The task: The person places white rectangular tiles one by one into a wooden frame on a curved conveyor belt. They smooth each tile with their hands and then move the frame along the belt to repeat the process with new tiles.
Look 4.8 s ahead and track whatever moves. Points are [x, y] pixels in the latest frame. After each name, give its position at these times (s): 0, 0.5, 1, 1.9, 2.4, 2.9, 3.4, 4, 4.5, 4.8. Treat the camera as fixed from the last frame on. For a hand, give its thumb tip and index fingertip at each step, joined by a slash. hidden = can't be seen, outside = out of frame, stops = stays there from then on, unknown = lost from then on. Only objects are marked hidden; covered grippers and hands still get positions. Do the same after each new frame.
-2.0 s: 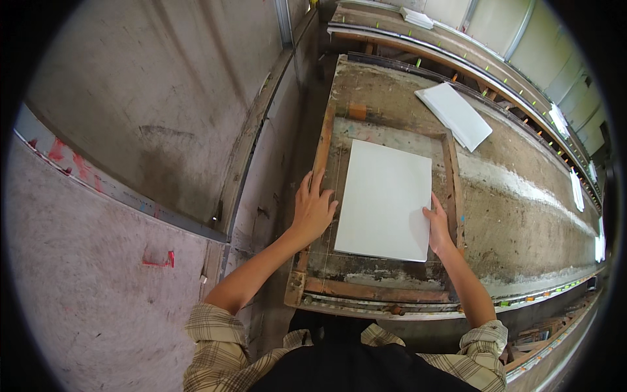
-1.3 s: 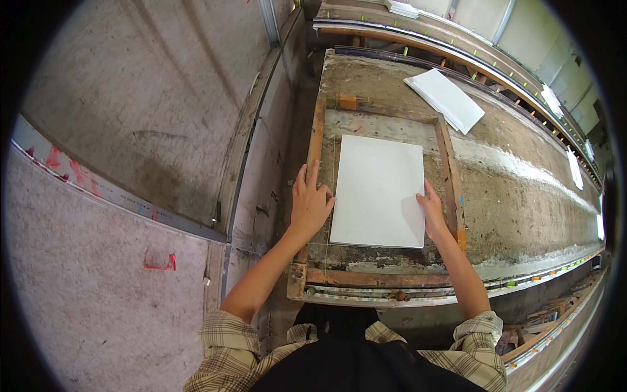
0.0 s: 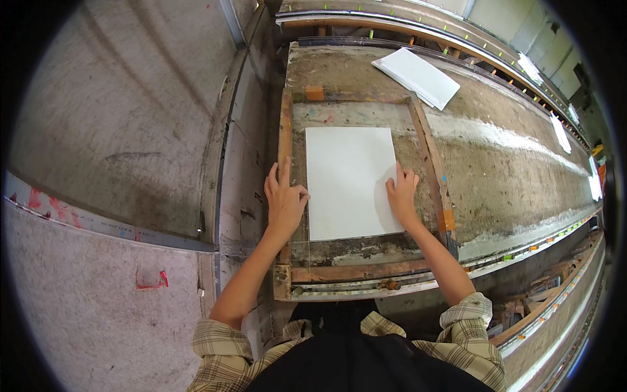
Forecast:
left hand: [307, 197]/[301, 198] [328, 214]/[311, 197] [349, 185]/[328, 149] [334, 133]/[317, 114] [357, 212]/[346, 179] [360, 178]/[340, 145] [364, 183]/[343, 148] [376, 223]/[357, 175] [357, 175]/[334, 141] [358, 182]/[334, 146]
right hand: [389, 182]/[397, 164] [385, 185]/[394, 166] [369, 186]/[367, 160] [367, 121]/[372, 107] [375, 187]/[379, 164] [366, 171]/[364, 148] [365, 160]/[368, 139] [362, 199]/[363, 172] [370, 166]/[380, 141] [368, 172]/[380, 146]

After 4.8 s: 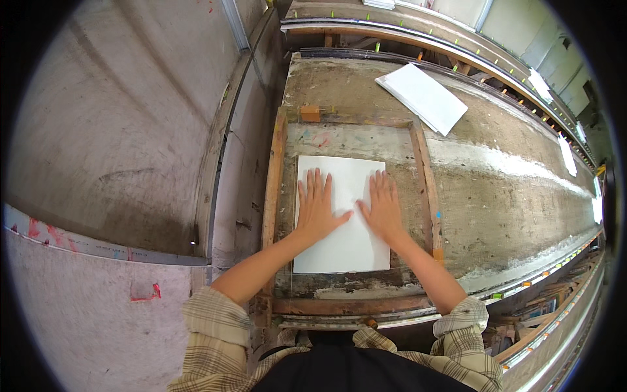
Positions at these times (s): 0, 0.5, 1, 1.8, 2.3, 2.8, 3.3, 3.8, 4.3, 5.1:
wooden frame: [351, 208] [351, 208] [349, 210] [437, 218] [454, 207] [456, 206] [463, 205] [464, 211] [469, 217] [471, 212]
left hand: [349, 213]/[326, 175] [346, 244]/[328, 204] [280, 219]/[259, 189] [375, 221]/[376, 178] [400, 214]/[398, 176] [404, 213]/[402, 179] [419, 219]/[422, 189] [420, 220]/[427, 197] [423, 220]/[431, 204] [412, 226]/[419, 215]
right hand: [361, 202]/[375, 176] [350, 237]/[361, 208] [419, 218]/[432, 191] [490, 228]/[503, 203] [496, 211]/[507, 189] [500, 210]/[509, 191] [503, 210]/[511, 195] [504, 214]/[509, 199] [506, 220]/[509, 204] [502, 225]/[500, 213]

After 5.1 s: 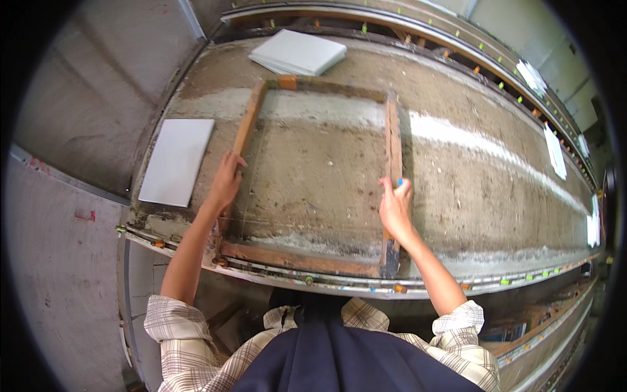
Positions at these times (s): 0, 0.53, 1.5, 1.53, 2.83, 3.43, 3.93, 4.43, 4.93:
white rectangular tile: [299, 50] [299, 50] [297, 42] [295, 40] [336, 149] [310, 167] [307, 171] stops
left hand: [236, 174]/[242, 164] [240, 75]/[245, 67] [266, 42]/[258, 42] [263, 40]/[255, 40] [264, 157]/[265, 139] [265, 171]/[261, 170] [263, 175]/[259, 175] [262, 174]/[259, 176] [283, 192]/[266, 177]
right hand: [390, 198]/[384, 181] [354, 71]/[354, 62] [334, 66]/[350, 61] [336, 63]/[351, 59] [373, 163]/[386, 148] [343, 180]/[358, 165] [341, 184]/[357, 168] [339, 184]/[352, 170] [332, 189]/[345, 170]

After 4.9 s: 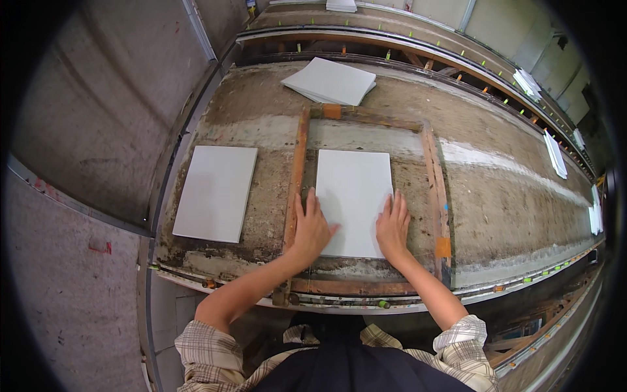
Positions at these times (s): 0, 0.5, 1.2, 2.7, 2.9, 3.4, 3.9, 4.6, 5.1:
wooden frame: [366, 198] [366, 198] [366, 198] [366, 198] [366, 198] [365, 202] [383, 163] [426, 172] [460, 195]
left hand: [334, 223]/[314, 209] [351, 198]/[335, 166] [350, 160]/[332, 141] [369, 185]/[366, 161] [374, 235]/[373, 202] [301, 206]/[295, 172] [276, 189]/[271, 156] [358, 176]/[364, 150] [412, 195]/[415, 183]
right hand: [379, 217]/[390, 198] [364, 200]/[361, 175] [368, 159]/[376, 143] [370, 171]/[379, 152] [356, 215]/[361, 189] [433, 231]/[446, 202] [453, 213]/[462, 191] [481, 204]/[484, 201] [497, 219]/[498, 218]

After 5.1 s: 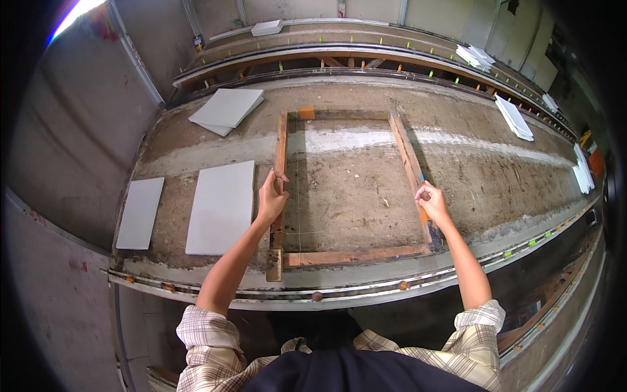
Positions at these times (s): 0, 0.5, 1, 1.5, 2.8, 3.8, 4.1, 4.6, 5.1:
wooden frame: [348, 182] [354, 195] [369, 195] stops
white rectangular tile: [227, 107] [227, 107] [227, 107] [227, 107] [212, 123] [383, 178] [362, 195] [360, 200] [358, 201]
left hand: [283, 193]/[281, 180] [287, 211]/[287, 201] [306, 214]/[313, 203] [282, 207]/[281, 194] [157, 158]/[162, 157] [320, 186]/[315, 169] [320, 201]/[312, 186] [323, 205]/[317, 198] [321, 207]/[318, 198]
right hand: [419, 201]/[418, 199] [427, 215]/[424, 216] [439, 214]/[436, 215] [395, 194]/[391, 187] [250, 109]/[253, 106] [416, 157]/[416, 144] [395, 172]/[393, 161] [394, 178]/[395, 167] [389, 183]/[394, 169]

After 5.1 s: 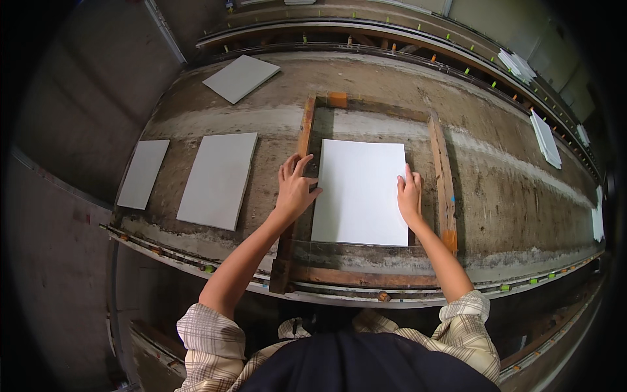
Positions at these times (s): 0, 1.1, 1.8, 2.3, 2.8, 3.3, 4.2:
left hand: [318, 192]/[316, 182] [319, 193]/[318, 183] [319, 195]/[315, 188] [356, 189]/[339, 157] [356, 142]/[339, 123] [356, 199]/[334, 169] [369, 166]/[345, 136]
right hand: [398, 178]/[407, 165] [399, 178]/[408, 165] [398, 182]/[409, 169] [363, 193]/[363, 169] [367, 144]/[376, 132] [381, 192]/[393, 172] [377, 154]/[384, 137]

